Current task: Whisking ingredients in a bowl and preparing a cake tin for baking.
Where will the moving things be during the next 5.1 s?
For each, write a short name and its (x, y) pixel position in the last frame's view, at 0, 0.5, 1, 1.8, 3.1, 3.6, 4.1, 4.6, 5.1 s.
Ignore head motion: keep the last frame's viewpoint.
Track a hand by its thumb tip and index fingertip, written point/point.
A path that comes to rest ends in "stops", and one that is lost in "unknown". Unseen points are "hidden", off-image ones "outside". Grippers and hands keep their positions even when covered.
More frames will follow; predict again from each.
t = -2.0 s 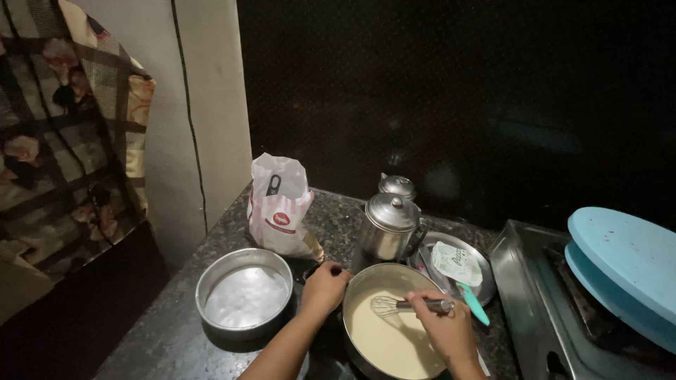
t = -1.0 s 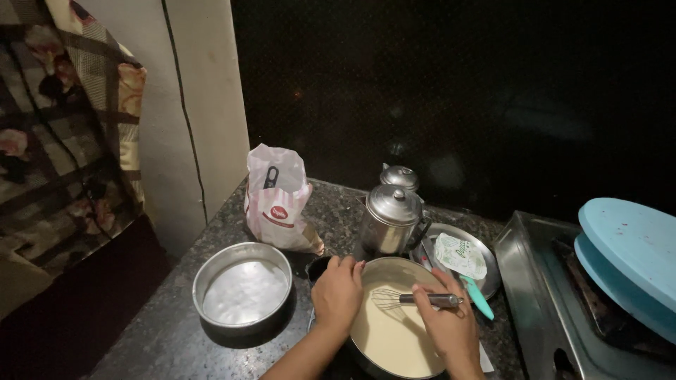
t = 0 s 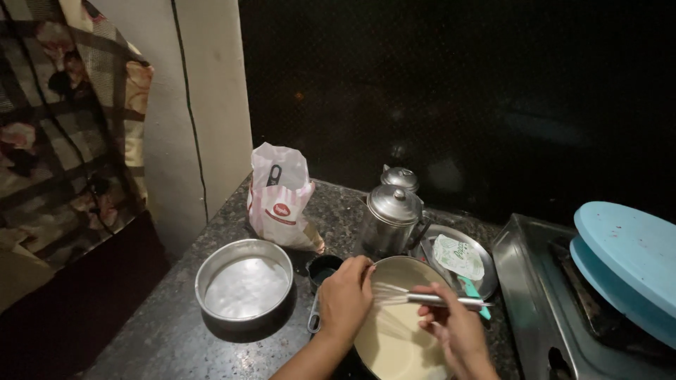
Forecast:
steel wire whisk: (425, 299) (454, 312) (418, 304) (458, 279) (415, 285) (415, 295) (409, 299) stops
left hand: (371, 268)/(369, 267) (370, 260)/(367, 258) (374, 262)/(370, 261) (356, 274)/(351, 277) (352, 273)/(349, 275) (362, 280)/(359, 265) (376, 294)/(367, 262) (365, 295)/(364, 264) (357, 294)/(356, 269)
right hand: (440, 286)/(418, 291) (458, 304)/(444, 305) (430, 291)/(407, 297) (476, 267)/(452, 272) (405, 275)/(409, 291) (436, 276)/(452, 258) (423, 274)/(426, 264) stops

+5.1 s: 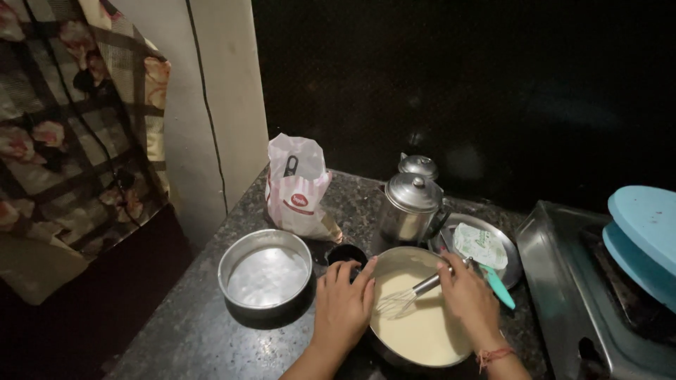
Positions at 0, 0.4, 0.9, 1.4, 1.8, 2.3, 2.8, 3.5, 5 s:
left hand: (373, 284)/(371, 260) (371, 281)/(370, 263) (369, 281)/(367, 263) (370, 288)/(371, 259) (393, 246)/(381, 199) (405, 237)/(400, 185) (414, 227)/(394, 173) (376, 257)/(354, 230) (359, 211)/(350, 194)
right hand: (441, 264)/(446, 255) (442, 264)/(445, 258) (442, 266)/(447, 256) (442, 268)/(448, 256) (442, 269)/(448, 258) (439, 266)/(448, 257) (439, 266)/(447, 257) (438, 269)/(476, 244) (433, 275)/(457, 256)

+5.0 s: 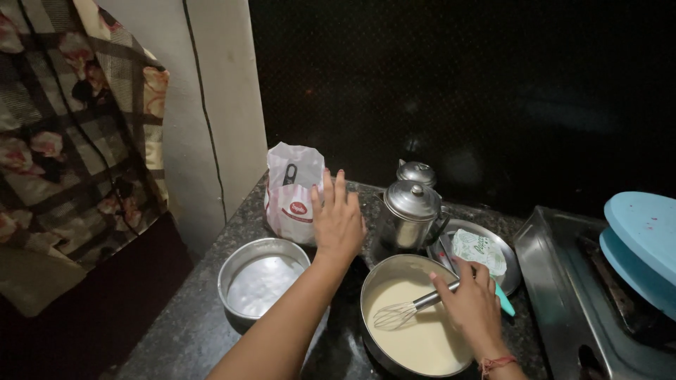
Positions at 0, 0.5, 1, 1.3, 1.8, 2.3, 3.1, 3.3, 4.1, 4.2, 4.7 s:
tall lidded steel jug: (408, 217) (408, 217) (408, 217) (408, 217) (408, 217) (408, 217) (408, 217) (408, 217) (408, 217) (408, 217) (420, 233)
left hand: (359, 214)/(350, 198) (368, 187)/(357, 148) (392, 196)/(389, 152) (409, 166)/(396, 152) (423, 173)/(415, 155) (416, 170)/(406, 161) (339, 147)/(309, 147) (316, 135)/(290, 145) (434, 162)/(414, 144) (451, 171)/(426, 157) (437, 249)/(440, 193)
right hand: (432, 277)/(456, 258) (413, 233)/(446, 184) (392, 203)/(403, 170) (404, 185)/(412, 155) (411, 189)/(414, 161) (401, 188)/(420, 158) (404, 190)/(410, 179) (400, 191)/(411, 172) (431, 178)/(436, 181) (428, 192)/(431, 183) (435, 193)/(431, 175)

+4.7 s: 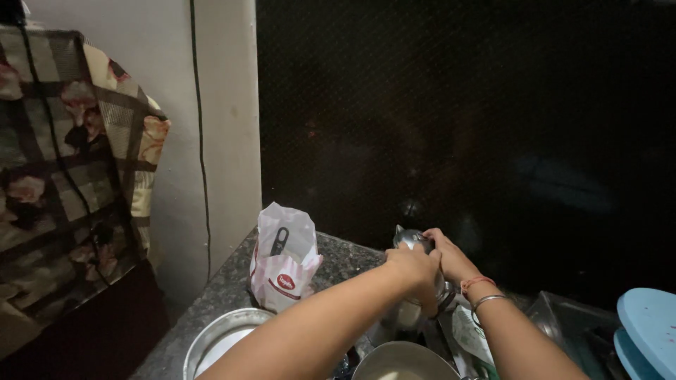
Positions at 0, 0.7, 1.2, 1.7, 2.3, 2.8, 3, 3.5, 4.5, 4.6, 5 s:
steel mixing bowl of batter: (406, 365) (406, 365) (406, 365) (420, 374) (422, 379) stops
tall lidded steel jug: (407, 304) (360, 258) (354, 240) stops
small lidded steel oil pot: (412, 243) (415, 263) (431, 265) (481, 303) (484, 351) (471, 343) (467, 345) (458, 346) (460, 355) (460, 356) (462, 361)
left hand: (425, 317)/(432, 255) (370, 256)/(375, 220) (374, 273)/(370, 253) (373, 315)/(376, 314) (372, 336)/(383, 322) stops
right hand: (427, 253)/(425, 234) (434, 261)/(432, 272) (454, 250)/(454, 264) (466, 244)/(480, 266) (445, 279)/(458, 289) (436, 282)/(450, 290) (435, 280)/(446, 288) (433, 281)/(448, 290) stops

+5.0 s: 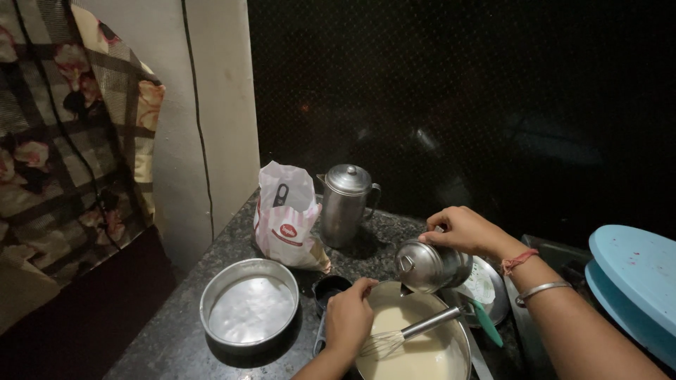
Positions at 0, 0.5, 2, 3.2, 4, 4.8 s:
steel wire whisk: (412, 330) (412, 330) (412, 330) (412, 330) (412, 331) (396, 310)
small lidded steel oil pot: (432, 265) (433, 266) (433, 265) (400, 252) (391, 250) (391, 250)
left hand: (362, 293)/(373, 282) (364, 292)/(374, 281) (365, 291)/(374, 281) (366, 290)/(356, 276) (366, 288)/(365, 287) (368, 289)/(366, 288)
right hand: (421, 241)/(435, 246) (421, 242)/(433, 247) (417, 243)/(434, 248) (427, 231)/(428, 245) (427, 320)/(413, 305) (391, 304)/(387, 306)

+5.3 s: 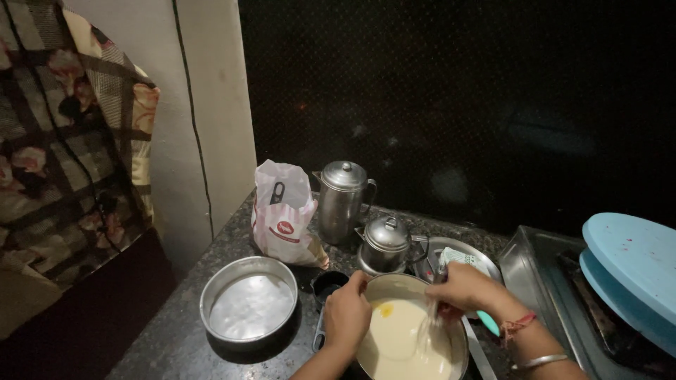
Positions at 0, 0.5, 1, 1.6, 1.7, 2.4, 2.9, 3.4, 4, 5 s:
steel wire whisk: (433, 308) (419, 326) (396, 320) (391, 315) (412, 328) (426, 331) (398, 328) (390, 297) (391, 304) (404, 293)
right hand: (431, 292)/(440, 302) (414, 314)/(419, 325) (394, 306)/(393, 318) (390, 296)/(393, 309) (406, 313)/(409, 325) (419, 320)/(424, 328) (399, 306)/(394, 321) (393, 284)/(389, 291) (392, 290)/(390, 301) (403, 285)/(405, 294)

